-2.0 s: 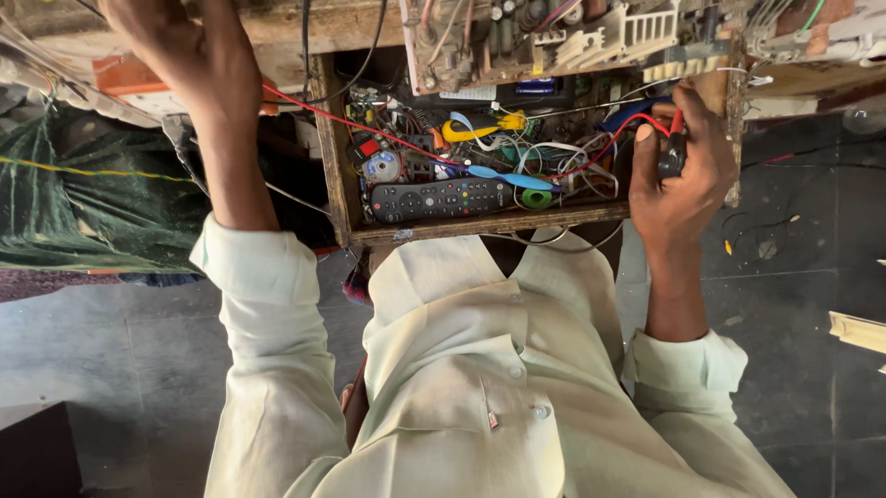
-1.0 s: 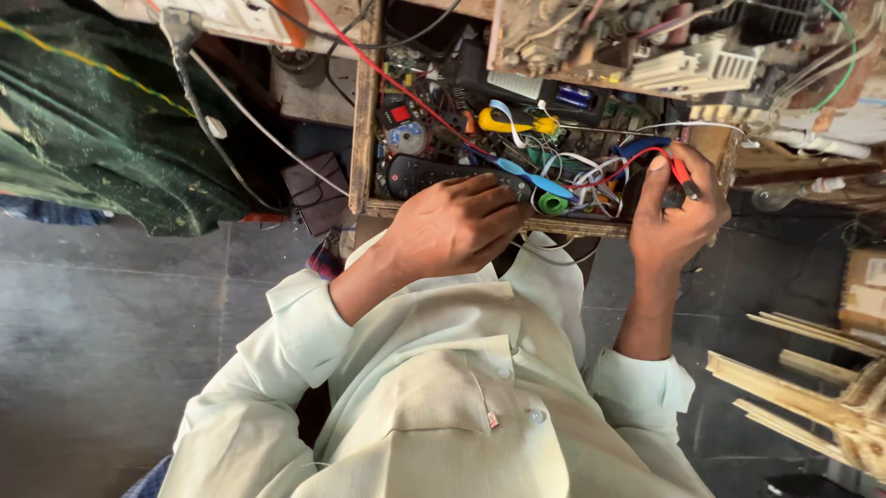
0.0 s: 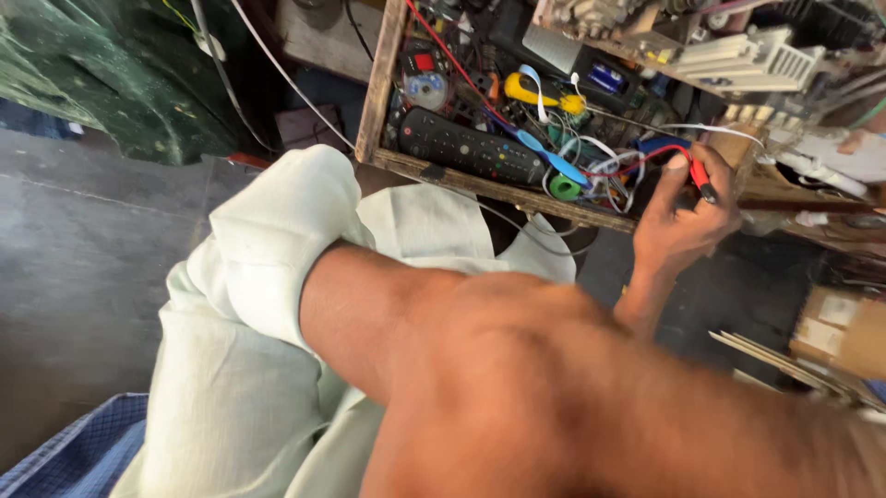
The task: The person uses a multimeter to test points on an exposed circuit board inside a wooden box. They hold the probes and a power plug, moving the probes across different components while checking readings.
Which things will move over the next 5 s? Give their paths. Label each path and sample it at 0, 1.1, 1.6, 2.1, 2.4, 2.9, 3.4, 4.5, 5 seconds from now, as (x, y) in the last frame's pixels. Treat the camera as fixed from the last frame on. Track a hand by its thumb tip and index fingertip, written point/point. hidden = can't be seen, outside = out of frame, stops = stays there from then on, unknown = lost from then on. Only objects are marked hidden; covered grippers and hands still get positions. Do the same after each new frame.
red multimeter probe: (699, 174) (716, 166) (735, 159) (736, 158) (728, 161) (725, 171) (729, 181) (729, 175) (680, 38)
grey power plug: outside outside outside outside outside outside (308, 10) (395, 61) (404, 75)
left hand: (630, 343)/(668, 341) outside unknown
right hand: (686, 159)/(695, 152) (692, 161)/(715, 147) (698, 165)/(729, 145) (704, 163)/(731, 145) (699, 162)/(725, 147) (700, 159)/(724, 148) (727, 162)/(737, 147) (710, 198)/(741, 181) (649, 86)/(677, 41)

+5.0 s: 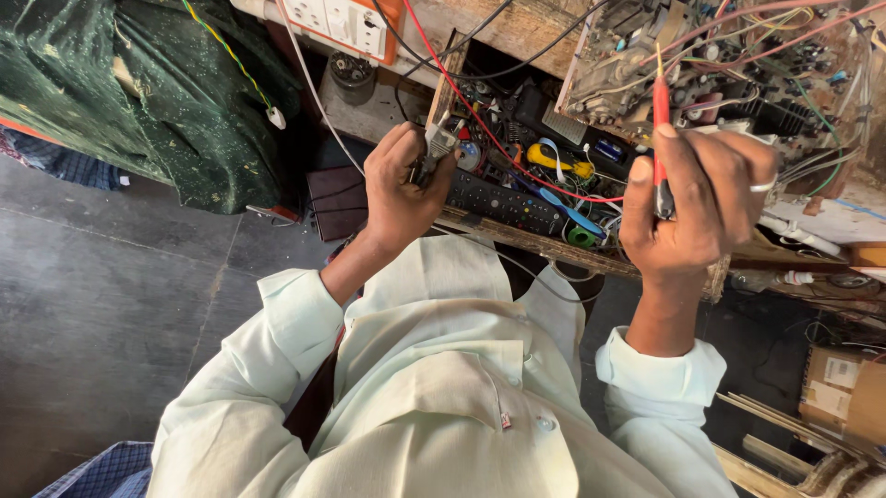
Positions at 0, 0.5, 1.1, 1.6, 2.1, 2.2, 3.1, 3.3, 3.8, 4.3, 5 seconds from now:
red multimeter probe: (660, 127) (638, 132) (686, 144) (702, 179) (710, 149) (735, 144) (662, 126) (644, 130) (829, 100) (692, 125) (670, 142)
grey power plug: (438, 144) (435, 138) (435, 144) (444, 148) (449, 151) (448, 148) (447, 150) (448, 151) (448, 155) (463, 146) (459, 148)
left hand: (453, 153)/(417, 163) (451, 150)/(415, 166) (449, 156)/(416, 165) (462, 157)/(431, 167) (469, 155)/(447, 163) (469, 155)/(449, 162) (464, 158)/(438, 168) (465, 160)/(439, 170) (465, 164)/(445, 169) (479, 156)/(458, 162) (478, 158)/(455, 165)
right hand: (640, 158)/(658, 129) (630, 158)/(642, 133) (669, 167)/(686, 135) (677, 199)/(698, 159) (692, 178)/(715, 147) (706, 167)/(729, 133) (652, 150)/(662, 130) (638, 150)/(653, 130) (801, 125)/(835, 97) (682, 150)/(705, 120) (669, 167)/(688, 141)

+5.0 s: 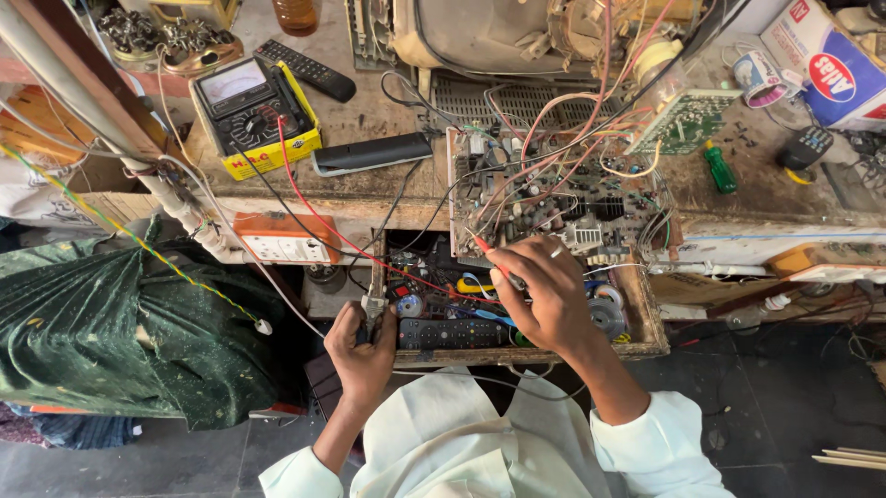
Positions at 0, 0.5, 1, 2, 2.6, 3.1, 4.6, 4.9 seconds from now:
red multimeter probe: (489, 255) (535, 222) (498, 250) (510, 252) (499, 305) (499, 310) stops
right hand: (499, 268)/(497, 250) (537, 241)/(541, 224) (501, 264)/(502, 247) (509, 269)/(516, 248) (496, 327)/(499, 309) (503, 337)/(497, 315) (497, 340)/(492, 317) (496, 341)/(492, 318)

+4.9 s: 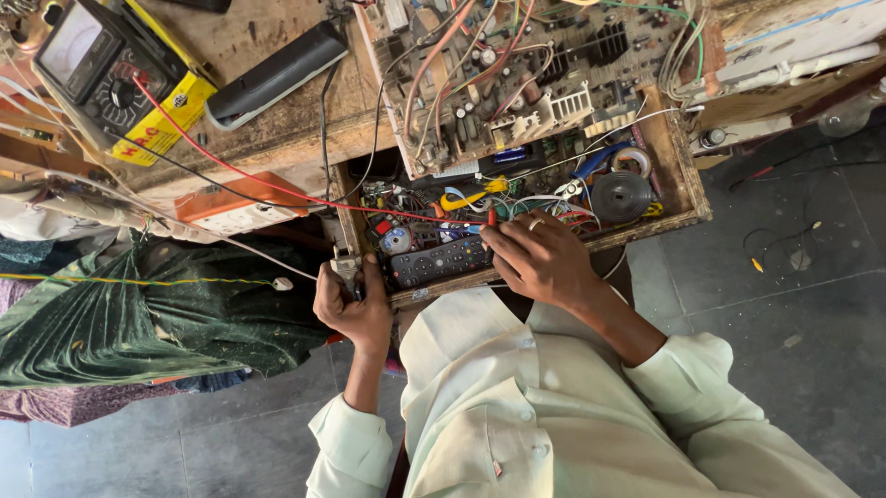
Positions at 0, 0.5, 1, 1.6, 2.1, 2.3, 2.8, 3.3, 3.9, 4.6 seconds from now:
right hand: (498, 251)/(486, 230) (495, 251)/(485, 230) (509, 244)/(499, 215) (491, 251)/(476, 227) stops

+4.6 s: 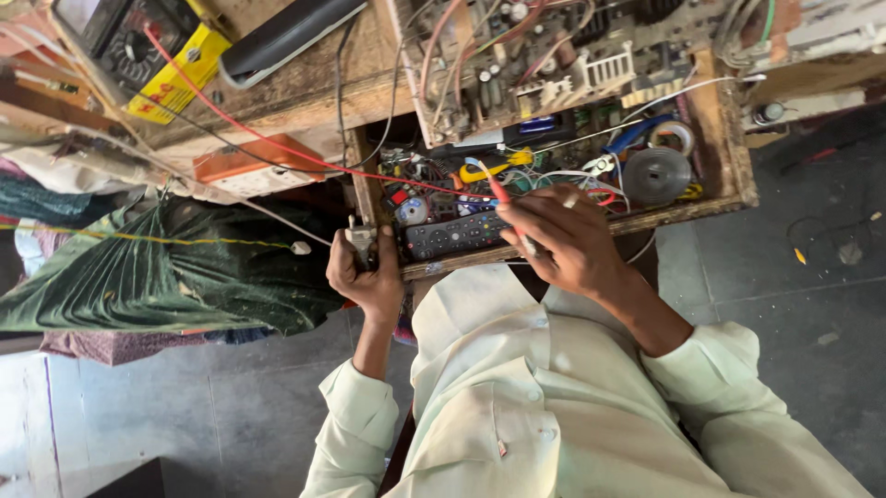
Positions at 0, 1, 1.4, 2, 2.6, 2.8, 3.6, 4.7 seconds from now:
left hand: (382, 225)/(372, 241) (383, 227)/(371, 242) (385, 224)/(375, 244) (385, 224)/(373, 240) (385, 228)/(375, 245) (385, 229)/(375, 243) (384, 232)/(367, 253) (382, 246)/(362, 251)
right hand: (510, 232)/(503, 208) (502, 238)/(487, 209) (500, 233)/(490, 207) (499, 230)/(491, 204) (503, 233)/(491, 210) (504, 235)/(490, 209) (491, 233)/(483, 212) (522, 215)/(515, 201)

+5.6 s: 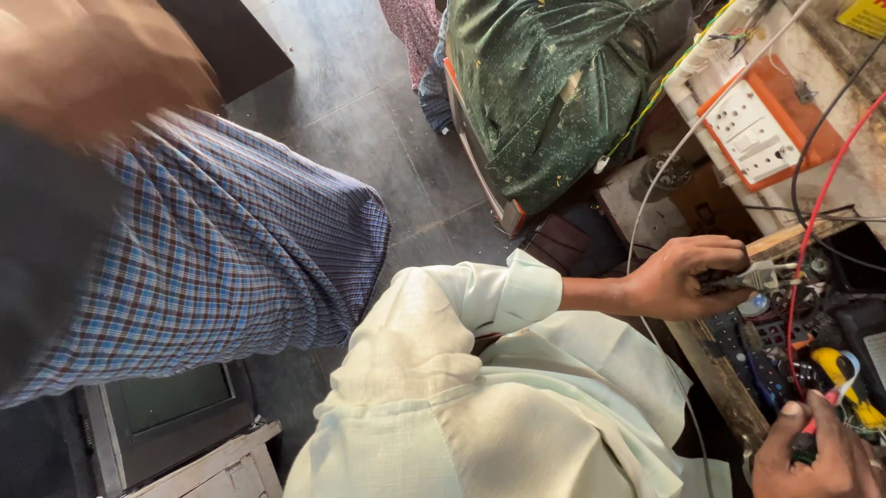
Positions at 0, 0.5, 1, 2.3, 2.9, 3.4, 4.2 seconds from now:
red multimeter probe: (817, 416) (827, 438) (872, 414) (885, 421) stops
grey power plug: (752, 277) (773, 278) (778, 276) (780, 283) stops
left hand: (745, 298)/(736, 275) (770, 297)/(755, 280) (781, 297)/(749, 280) (795, 302)/(766, 289) (798, 303)/(781, 292) stops
right hand: (805, 433)/(816, 421) (819, 426)/(831, 420) (841, 410)/(860, 401) (846, 422)/(876, 410) stops

